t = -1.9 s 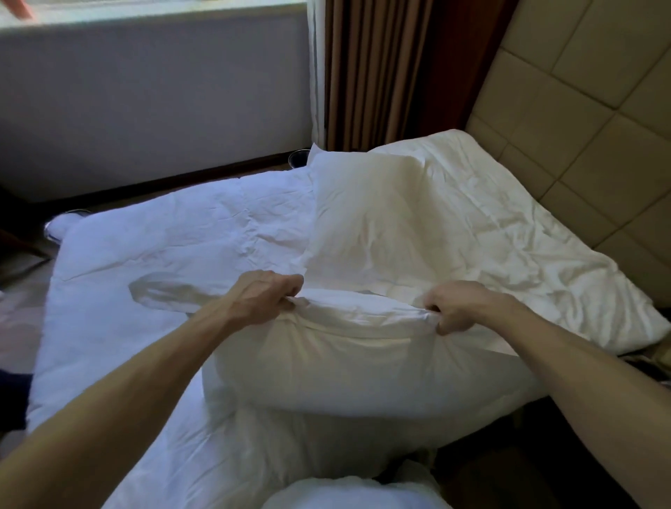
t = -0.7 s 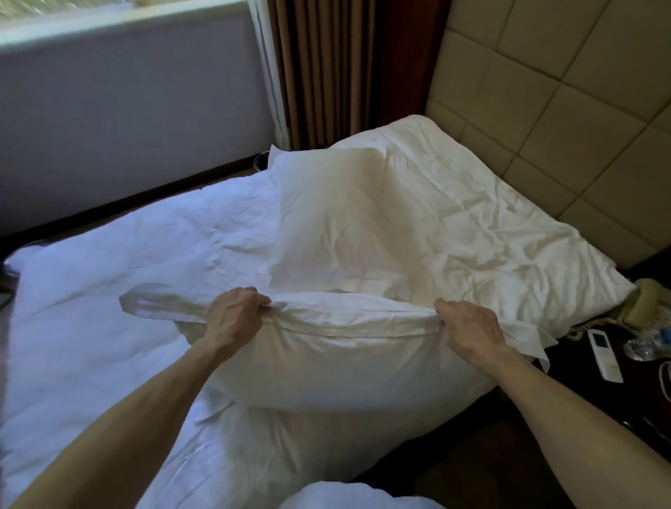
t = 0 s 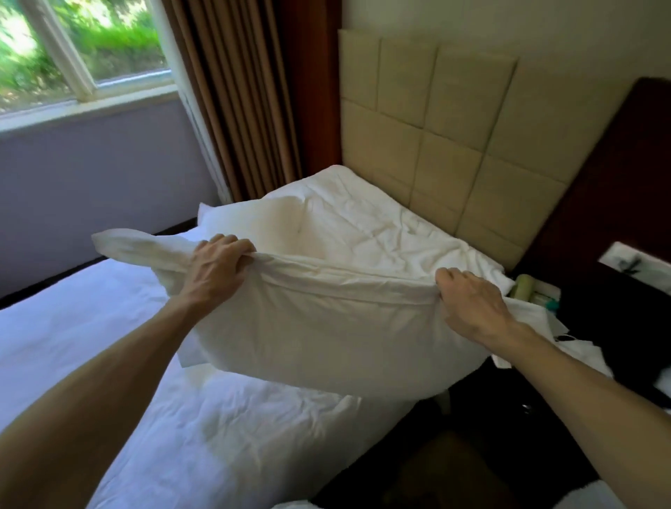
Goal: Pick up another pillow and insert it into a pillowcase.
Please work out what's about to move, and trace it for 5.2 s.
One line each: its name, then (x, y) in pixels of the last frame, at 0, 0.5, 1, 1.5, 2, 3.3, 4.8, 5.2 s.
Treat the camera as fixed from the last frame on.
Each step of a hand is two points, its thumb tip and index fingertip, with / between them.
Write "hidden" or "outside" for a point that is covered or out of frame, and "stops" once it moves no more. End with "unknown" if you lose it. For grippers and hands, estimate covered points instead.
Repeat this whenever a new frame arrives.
white pillow in pillowcase: (335, 325) (399, 289) (429, 241) (447, 222) (453, 238) (475, 211) (480, 243) (480, 237)
left hand: (245, 258)/(251, 255) (332, 199)/(339, 196) (382, 158)/(386, 158) (421, 145)/(426, 144) (442, 160)/(446, 159) (466, 128)/(467, 129) (470, 180)/(479, 172) (449, 179)/(452, 169)
right hand: (452, 292)/(445, 291) (517, 248)/(511, 246) (517, 195)/(511, 190) (533, 180)/(526, 173) (539, 195)/(540, 194) (586, 165)/(578, 164) (561, 207)/(562, 196) (523, 195)/(521, 187)

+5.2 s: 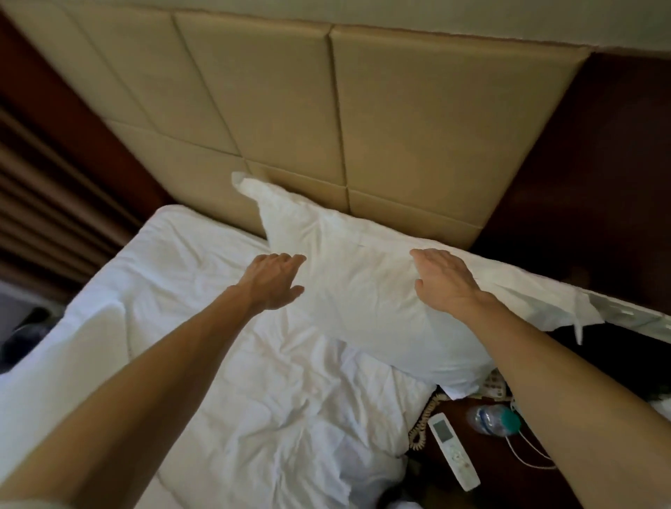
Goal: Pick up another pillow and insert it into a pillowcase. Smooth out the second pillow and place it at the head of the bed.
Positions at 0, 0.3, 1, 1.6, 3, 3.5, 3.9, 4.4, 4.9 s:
white pillow in pillowcase: (58, 383) (58, 383) (58, 383) (58, 383) outside outside outside outside outside
left hand: (302, 286)/(302, 256) (222, 355)/(216, 326) outside outside outside outside outside outside outside
right hand: (424, 278)/(416, 254) (338, 318)/(330, 301) outside outside outside/(51, 486) outside outside outside outside

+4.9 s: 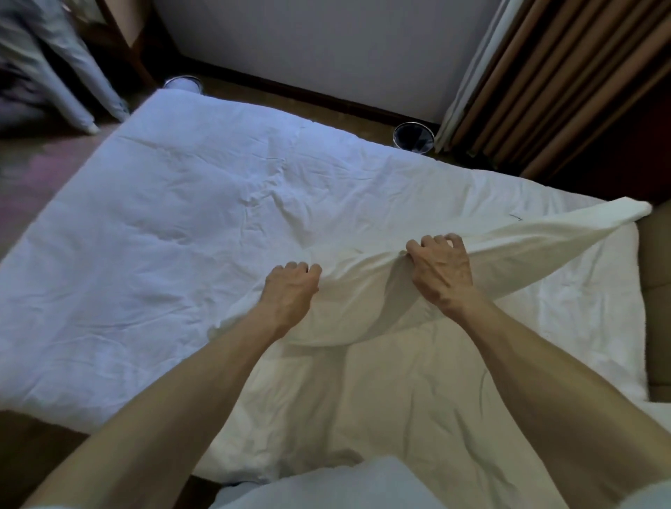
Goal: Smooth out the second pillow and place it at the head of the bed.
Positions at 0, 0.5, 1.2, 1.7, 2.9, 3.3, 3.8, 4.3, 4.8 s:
white pillow in pillowcase: (393, 283) (387, 328) (336, 410) (352, 417) (364, 428) (377, 404) (383, 406) (379, 418) (377, 411)
left hand: (315, 286)/(311, 279) (291, 245)/(294, 242) (237, 319)/(249, 315) (217, 330)/(212, 331) (324, 369)/(340, 352) (341, 342)/(374, 325) (383, 364)/(375, 331) (427, 389)/(445, 362) (426, 378)/(445, 352)
right hand: (426, 260)/(420, 259) (450, 272)/(452, 280) (384, 365)/(389, 358) (415, 379)/(403, 369) (437, 441)/(443, 429) (538, 472)/(546, 454) (603, 442)/(622, 439) (648, 473)/(636, 486) outside

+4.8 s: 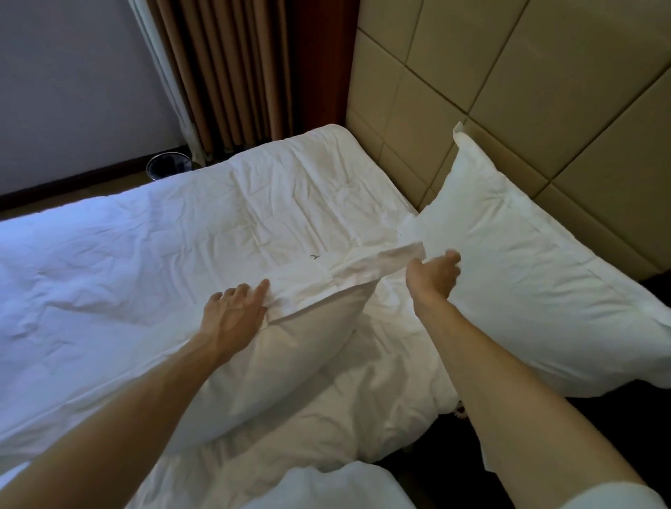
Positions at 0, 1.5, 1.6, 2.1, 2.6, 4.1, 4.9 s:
white pillow in pillowcase: (246, 357) (207, 387) (202, 386) (237, 372) (247, 378) (205, 253) (277, 194)
left hand: (265, 307)/(263, 281) (88, 458)/(102, 427) (87, 445)/(100, 425) (144, 424)/(138, 399) (141, 437)/(152, 428) (151, 232)/(149, 235) (206, 151)/(204, 150)
right hand: (417, 265)/(440, 256) (274, 351)/(251, 329) (281, 345)/(265, 333) (321, 342)/(311, 317) (324, 337)/(313, 337) (276, 213)/(275, 206) (328, 173)/(333, 160)

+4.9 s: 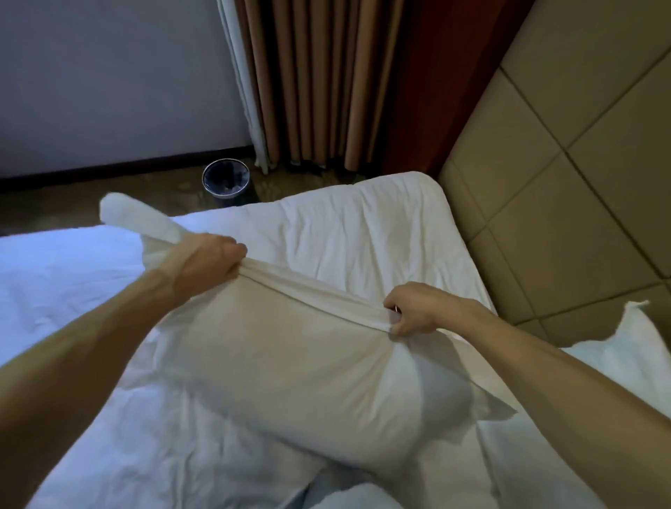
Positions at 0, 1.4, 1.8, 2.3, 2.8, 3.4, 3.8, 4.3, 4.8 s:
white pillow in pillowcase: (309, 362) (330, 295) (323, 296) (386, 244) (483, 210) (505, 246) (502, 237) (503, 243) (487, 250)
left hand: (228, 266)/(226, 264) (290, 223)/(300, 212) (293, 220)/(296, 218) (355, 116)/(358, 116) (457, 83)/(462, 90) (476, 147)/(479, 141) (484, 207)/(452, 198) (481, 206)/(472, 220) (481, 225)/(445, 223)
right hand: (395, 335)/(408, 319) (434, 314)/(433, 312) (437, 330)/(435, 325) (530, 270)/(543, 268) (588, 238)/(600, 240) (591, 258)/(590, 260) (579, 249)/(589, 250) (573, 244)/(576, 249) (512, 191)/(520, 192)

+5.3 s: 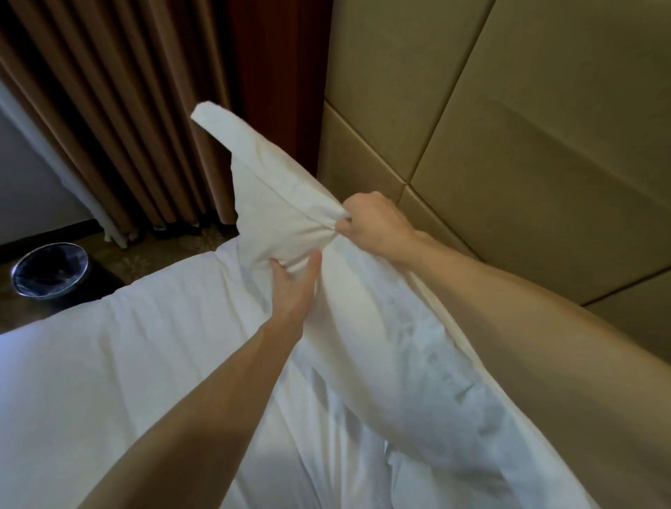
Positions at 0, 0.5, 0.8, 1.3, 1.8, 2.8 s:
white pillow in pillowcase: (356, 310) (364, 297) (363, 297) (361, 284) (360, 278) (364, 302)
left hand: (318, 250)/(274, 257) (377, 276)/(352, 256) (367, 298)/(353, 270) (382, 324)/(346, 336) (370, 314)/(355, 334) (405, 349)/(392, 313)
right hand: (345, 222)/(358, 228) (377, 235)/(394, 229) (407, 270)/(398, 243) (433, 340)/(447, 336) (426, 313)/(430, 314) (440, 306)/(440, 274)

